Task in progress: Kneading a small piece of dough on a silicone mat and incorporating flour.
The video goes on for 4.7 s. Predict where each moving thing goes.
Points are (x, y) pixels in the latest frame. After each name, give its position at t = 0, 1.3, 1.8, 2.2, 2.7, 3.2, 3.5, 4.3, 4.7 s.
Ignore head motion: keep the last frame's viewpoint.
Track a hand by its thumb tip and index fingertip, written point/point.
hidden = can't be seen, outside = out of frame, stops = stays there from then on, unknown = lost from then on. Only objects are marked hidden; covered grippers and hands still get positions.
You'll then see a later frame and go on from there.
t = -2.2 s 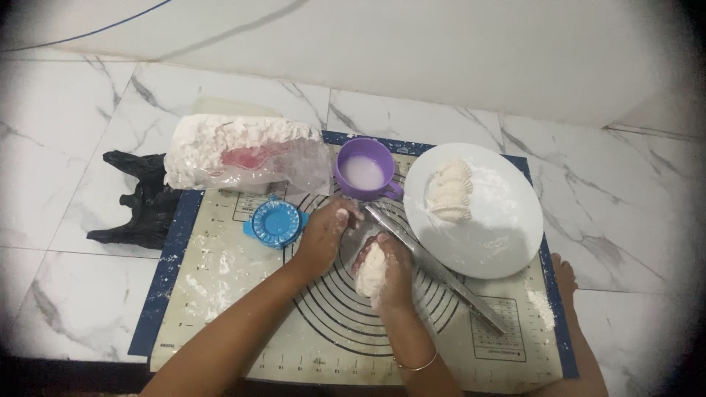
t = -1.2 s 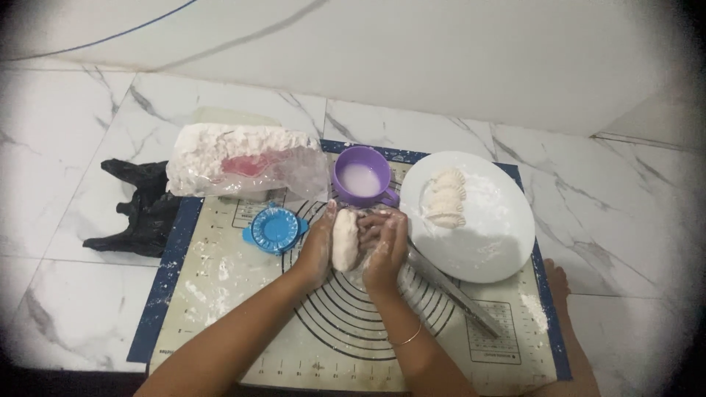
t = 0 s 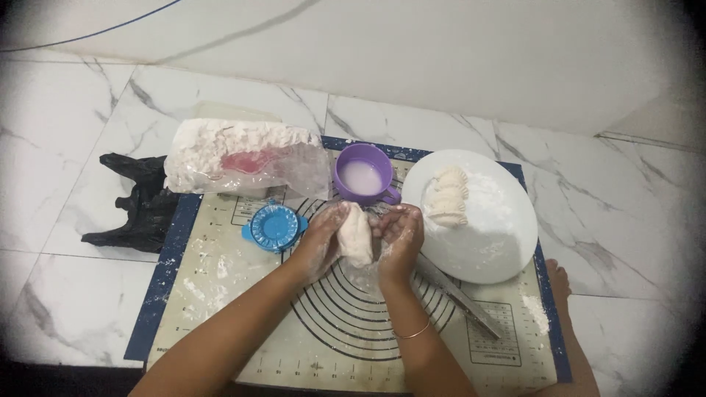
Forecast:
small lump of white dough: (355, 235) (355, 222) (373, 240) (379, 244) (371, 248) (368, 247) (369, 245) (374, 238) (372, 240)
left hand: (350, 203)/(359, 205) (341, 209)/(356, 201) (358, 221)/(373, 206) (364, 232)/(377, 217) (362, 224)/(360, 214) (357, 216)/(358, 216) (343, 208)/(347, 206) (372, 245)/(382, 238) (373, 247)/(383, 224)
right hand: (419, 211)/(395, 208) (352, 218)/(356, 198) (393, 215)/(374, 216) (413, 222)/(377, 218) (418, 230)/(363, 224) (413, 231)/(354, 225) (410, 232)/(351, 220) (420, 218)/(373, 207) (418, 217)/(375, 208)

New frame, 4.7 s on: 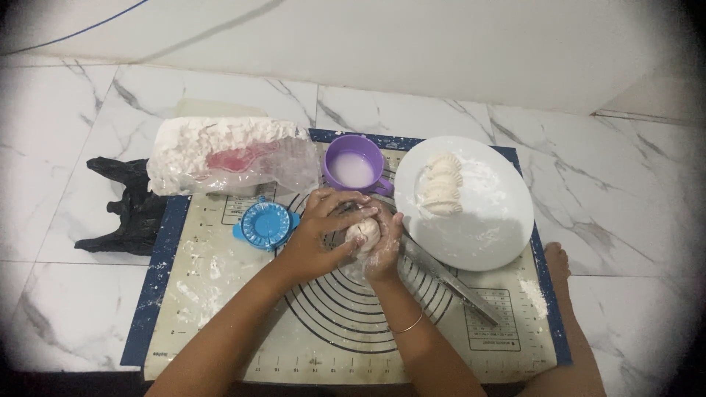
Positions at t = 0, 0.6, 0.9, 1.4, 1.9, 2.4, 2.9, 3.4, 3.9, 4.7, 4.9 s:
small lump of white dough: (363, 234) (368, 233) (367, 233) (366, 233) (363, 234) (363, 234) (371, 230) (366, 238) (364, 242) (362, 219) (337, 212)
left hand: (364, 240)/(372, 217) (372, 251)/(376, 220) (375, 251)/(376, 212) (372, 243)/(376, 211) (334, 228)/(349, 187) (325, 215)/(344, 193) (307, 198)/(324, 185) (312, 198)/(327, 194) (332, 207)/(341, 201) (366, 232)/(360, 199) (353, 211)/(336, 180)
right hand: (410, 208)/(365, 201) (416, 211)/(370, 198) (412, 212)/(362, 193) (390, 219)/(362, 193) (351, 214)/(351, 217) (381, 205)/(365, 209) (393, 201)/(377, 192) (386, 201)/(375, 223) (379, 202)/(372, 226) (400, 196)/(367, 200) (401, 208)/(360, 174)

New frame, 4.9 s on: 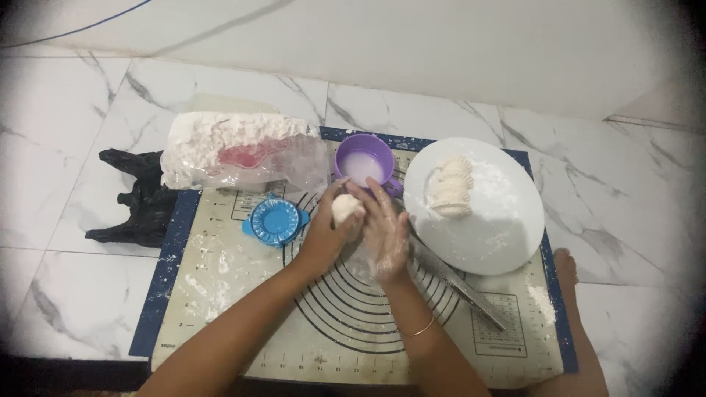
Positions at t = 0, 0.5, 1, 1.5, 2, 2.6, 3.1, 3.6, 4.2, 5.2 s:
small lump of white dough: (346, 212) (332, 231) (332, 233) (346, 221) (363, 264) (354, 267) (348, 265) (353, 262) (347, 261) (341, 260)
left hand: (363, 211)/(346, 180) (318, 195)/(342, 215) (322, 191)/(344, 216) (348, 199)/(353, 196) (376, 278)/(376, 250) (362, 243)/(364, 239) (353, 262)/(354, 249) (348, 267)/(360, 229) (343, 265)/(351, 219) (328, 204)/(334, 187)
right hand: (412, 210)/(370, 175) (436, 215)/(393, 194) (431, 210)/(386, 199) (416, 196)/(399, 195) (373, 170)/(371, 163) (362, 159)/(362, 160) (357, 156)/(355, 154) (352, 158)/(350, 155) (350, 184)/(343, 180) (355, 251)/(355, 233)

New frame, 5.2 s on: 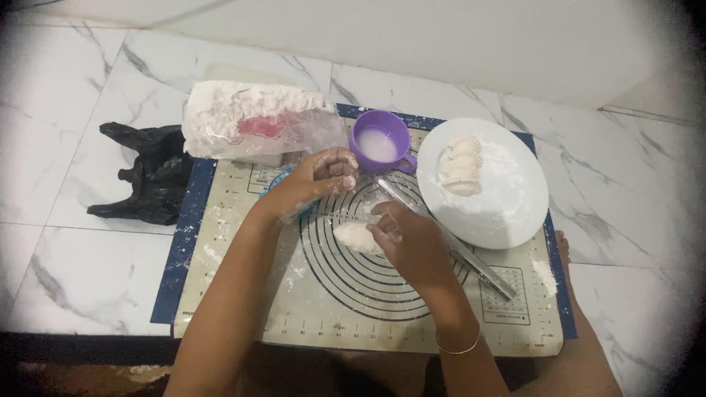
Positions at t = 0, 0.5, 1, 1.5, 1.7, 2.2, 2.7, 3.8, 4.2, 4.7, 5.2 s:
small lump of white dough: (362, 237) (351, 234) (348, 226) (350, 219) (366, 197) (355, 230) (338, 268) (311, 279) (271, 227) (309, 249) (346, 270)
left hand: (353, 182)/(357, 165) (347, 167)/(353, 162) (343, 161)/(349, 158) (336, 151)/(346, 151) (330, 145)/(343, 148) (328, 144)/(343, 148) (328, 146)/(341, 148) (313, 145)/(331, 143) (144, 129)/(194, 111) (172, 124)/(218, 106) (268, 128)/(297, 130)
right hand: (375, 229)/(376, 211) (324, 232)/(347, 217) (327, 219)/(350, 218) (330, 213)/(347, 208) (342, 193)/(355, 190) (351, 242)/(353, 217) (321, 265)/(340, 253) (301, 278)/(316, 262) (269, 243)/(269, 210) (242, 243)/(242, 241) (359, 278)/(335, 264)

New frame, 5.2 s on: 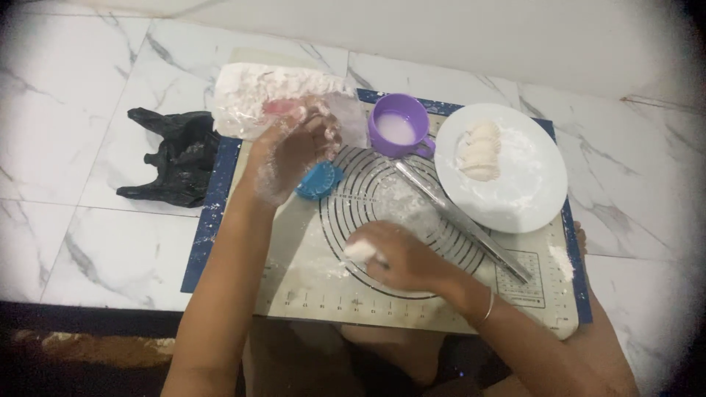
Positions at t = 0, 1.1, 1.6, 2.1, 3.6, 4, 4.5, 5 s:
small lump of white dough: (362, 251) (392, 229) (375, 229) (373, 218) (396, 235) stops
clear flour bag with red label: (289, 104) (289, 104) (289, 104) (289, 104) (227, 269) (223, 273) (221, 257) (227, 271)
left hand: (291, 109)/(317, 112) (367, 153)/(374, 153) (363, 150)/(369, 150) (357, 154)/(341, 137) (197, 247)/(185, 252) (189, 264)/(178, 261) (173, 262)/(166, 262) (222, 244)/(197, 255)
right hand: (375, 258)/(352, 245) (379, 223)/(393, 210) (351, 243)/(371, 213) (355, 214)/(376, 207) (342, 207)/(296, 207) (317, 218)/(303, 212) (314, 214)/(286, 222) (259, 256)/(245, 256)

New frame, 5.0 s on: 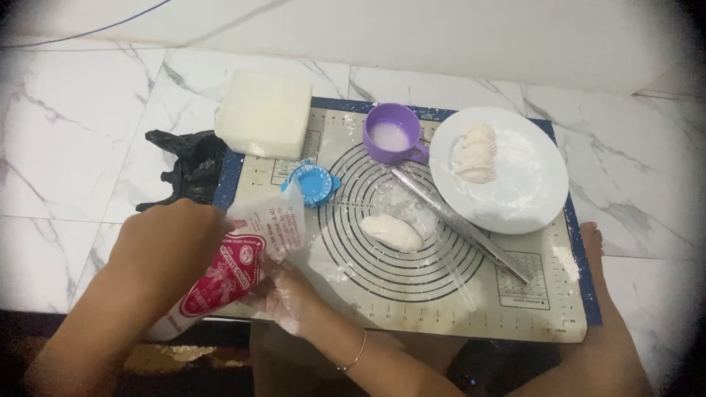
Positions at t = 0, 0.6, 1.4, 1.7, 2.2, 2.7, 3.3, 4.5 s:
clear flour bag with red label: (221, 265) (218, 265) (167, 229) (207, 111) (253, 48) (247, 57) stops
left hand: (216, 240)/(194, 250) (198, 251)/(176, 258) (134, 208)/(132, 216) (154, 89)/(175, 106) (218, 58)/(234, 45) (182, 74)/(164, 55) (327, 172)/(322, 151) (297, 161)/(299, 152)
right hand: (255, 253)/(245, 254) (270, 244)/(242, 250) (263, 285)/(285, 232) (259, 289)/(285, 234) (258, 291)/(283, 234) (258, 298)/(280, 241) (407, 240)/(406, 207) (309, 288)/(324, 245)

